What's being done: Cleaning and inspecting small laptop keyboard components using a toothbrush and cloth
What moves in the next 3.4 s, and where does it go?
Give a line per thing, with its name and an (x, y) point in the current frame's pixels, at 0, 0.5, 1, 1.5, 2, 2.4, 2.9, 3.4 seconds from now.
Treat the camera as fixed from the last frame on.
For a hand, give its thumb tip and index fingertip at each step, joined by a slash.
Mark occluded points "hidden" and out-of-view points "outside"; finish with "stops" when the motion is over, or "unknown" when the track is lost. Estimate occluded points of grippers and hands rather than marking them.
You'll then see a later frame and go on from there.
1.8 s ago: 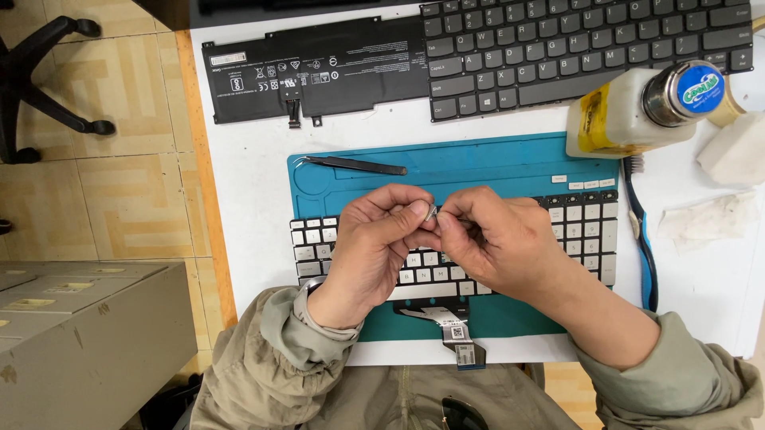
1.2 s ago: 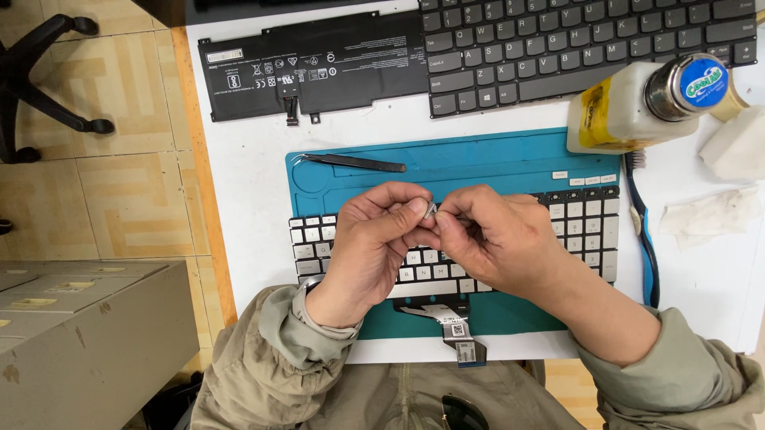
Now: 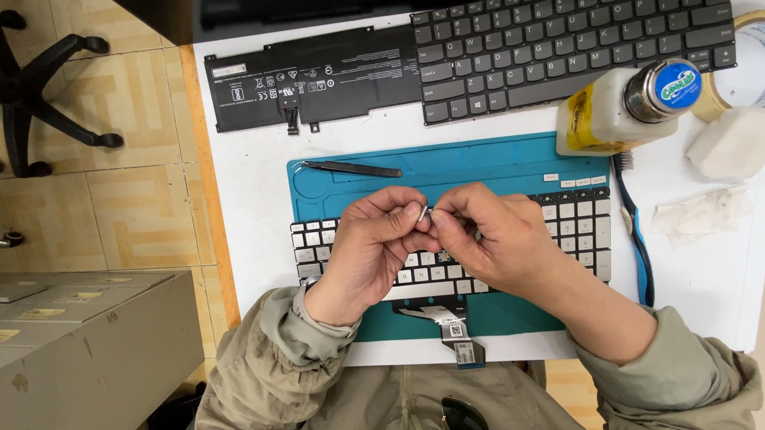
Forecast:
small silver keycap: (423, 213) (424, 214) (424, 216) (426, 216) (430, 217) (431, 216) (407, 196) (419, 198)
small dark pointed metal tool: (430, 210) (431, 211) (431, 215) hidden hidden hidden (692, 197) (678, 212)
left hand: (415, 207)/(423, 203) (416, 208)/(425, 204) (416, 207)/(424, 203) (418, 208)/(427, 204) (422, 209)/(430, 207) (423, 208)/(431, 206) (404, 196)/(419, 174) (415, 206)/(424, 184)
right hand: (441, 209)/(443, 219) (441, 209)/(443, 219) (441, 209)/(442, 216) (441, 208)/(443, 219) (436, 217)/(440, 225) (436, 216)/(439, 225) (710, 205)/(708, 201) (671, 231)/(713, 194)

